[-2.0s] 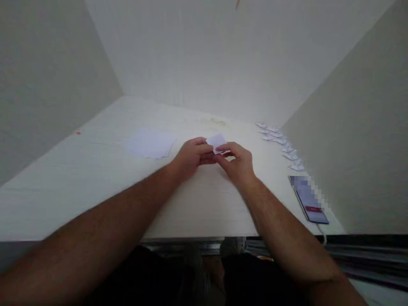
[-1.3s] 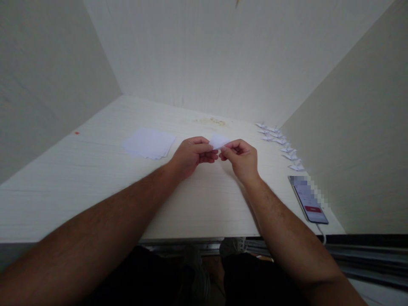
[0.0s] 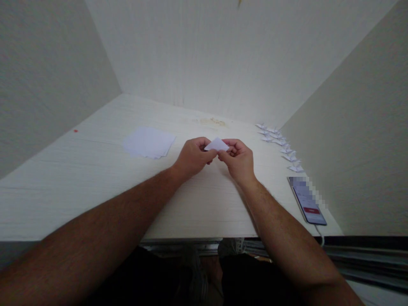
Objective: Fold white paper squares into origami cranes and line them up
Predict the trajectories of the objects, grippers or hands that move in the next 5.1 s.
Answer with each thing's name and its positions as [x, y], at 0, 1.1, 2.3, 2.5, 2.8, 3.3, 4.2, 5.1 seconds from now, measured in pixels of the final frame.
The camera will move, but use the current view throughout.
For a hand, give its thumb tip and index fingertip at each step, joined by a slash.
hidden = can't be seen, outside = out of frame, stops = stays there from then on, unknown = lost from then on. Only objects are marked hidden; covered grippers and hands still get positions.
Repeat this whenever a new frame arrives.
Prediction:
left hand: [217, 153]/[215, 153] [218, 151]/[213, 155] [216, 150]/[213, 152] [216, 150]/[213, 152] [216, 149]/[212, 152] [218, 148]/[211, 150] [213, 144]/[209, 146] [219, 148]/[213, 148]
right hand: [217, 151]/[221, 144] [213, 153]/[219, 154] [217, 150]/[218, 152] [217, 150]/[220, 152] [214, 152]/[220, 147] [216, 152]/[220, 157] [221, 153]/[221, 161] [220, 153]/[224, 161]

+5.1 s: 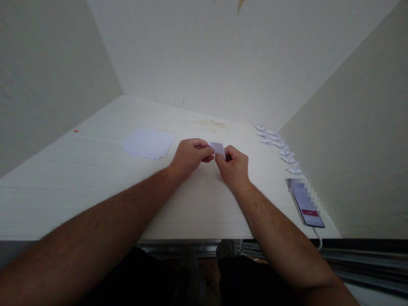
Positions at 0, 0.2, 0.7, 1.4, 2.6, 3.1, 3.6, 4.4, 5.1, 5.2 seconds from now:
left hand: [218, 150]/[211, 150] [217, 149]/[210, 150] [215, 148]/[208, 149] [217, 150]/[208, 149] [215, 146]/[208, 151] [211, 146]/[209, 150] [217, 150]/[211, 154] [220, 155]/[216, 155] stops
right hand: [219, 154]/[223, 162] [218, 154]/[223, 163] [217, 154]/[221, 161] [216, 155]/[221, 162] [213, 155]/[217, 161] [214, 155]/[217, 160] [216, 156]/[219, 162] [217, 151]/[220, 154] [221, 150]/[223, 156] [220, 150]/[224, 156]

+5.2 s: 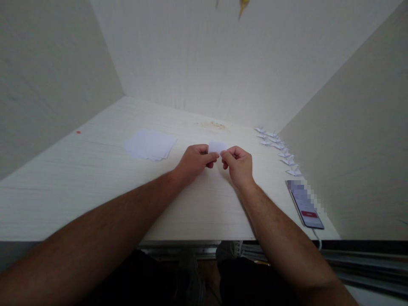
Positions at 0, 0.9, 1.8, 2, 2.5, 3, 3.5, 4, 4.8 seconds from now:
partly folded white origami paper: [217, 148] [221, 154] [216, 154] [217, 154] [216, 155] [216, 155] [216, 155] [216, 156] [215, 159]
left hand: [220, 155]/[215, 159] [217, 154]/[213, 158] [216, 151]/[211, 156] [217, 153]/[213, 158] [214, 151]/[212, 156] stops
right hand: [221, 151]/[225, 158] [213, 158]/[216, 163] [219, 152]/[223, 151] [218, 152]/[219, 151] [220, 154]/[218, 154] [218, 157]/[216, 156] [219, 158]/[216, 155] [218, 153]/[219, 152] [214, 156]/[220, 162]

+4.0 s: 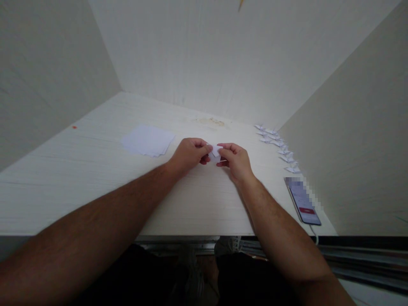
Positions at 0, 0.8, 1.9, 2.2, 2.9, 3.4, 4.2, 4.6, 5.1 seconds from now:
right hand: [217, 150]/[218, 148] [213, 153]/[219, 159] stops

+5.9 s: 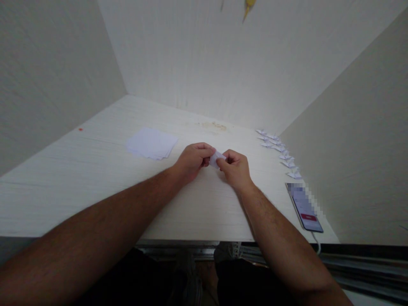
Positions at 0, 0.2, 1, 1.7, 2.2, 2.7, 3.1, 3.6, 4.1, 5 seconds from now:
partly folded white origami paper: [216, 158] [215, 158] [214, 158] [213, 154] [214, 157] [215, 158] [215, 160] [214, 156] stops
left hand: [217, 152]/[212, 155] [214, 144]/[213, 152] [213, 151]/[209, 153] [213, 156]/[210, 144] [215, 162]/[213, 157] [214, 164]/[213, 159] [215, 163]/[213, 160] [218, 159]/[211, 158] [217, 155]/[211, 153] [222, 160]/[214, 157]
right hand: [217, 160]/[220, 165] [217, 161]/[220, 165] [213, 159]/[216, 161] [214, 159]/[214, 159] [217, 159]/[219, 160] [218, 161]/[220, 161] [217, 161]/[220, 162] [216, 158]/[219, 154] [217, 157]/[217, 161] [217, 158]/[218, 162]

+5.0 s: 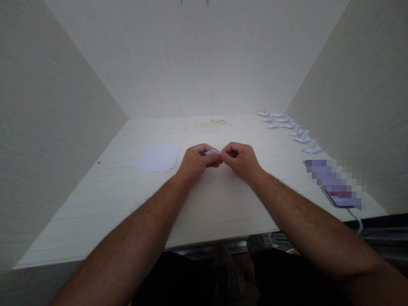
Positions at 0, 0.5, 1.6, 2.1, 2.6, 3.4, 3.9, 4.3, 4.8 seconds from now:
partly folded white origami paper: [213, 153] [214, 153] [216, 155] [216, 154] [217, 152] [221, 166] [222, 167] stops
left hand: [225, 155]/[217, 154] [228, 157]/[217, 156] [228, 154]/[218, 156] [223, 153]/[217, 156] [215, 151]/[213, 150] [226, 164]/[220, 163] [225, 164]/[221, 158] [224, 164]/[221, 159] [225, 166]/[222, 161]
right hand: [220, 155]/[222, 159] [220, 154]/[222, 158] [218, 154]/[221, 155] [219, 152]/[224, 155] [221, 151]/[222, 155] [224, 166]/[228, 171] [226, 166]/[226, 171] stops

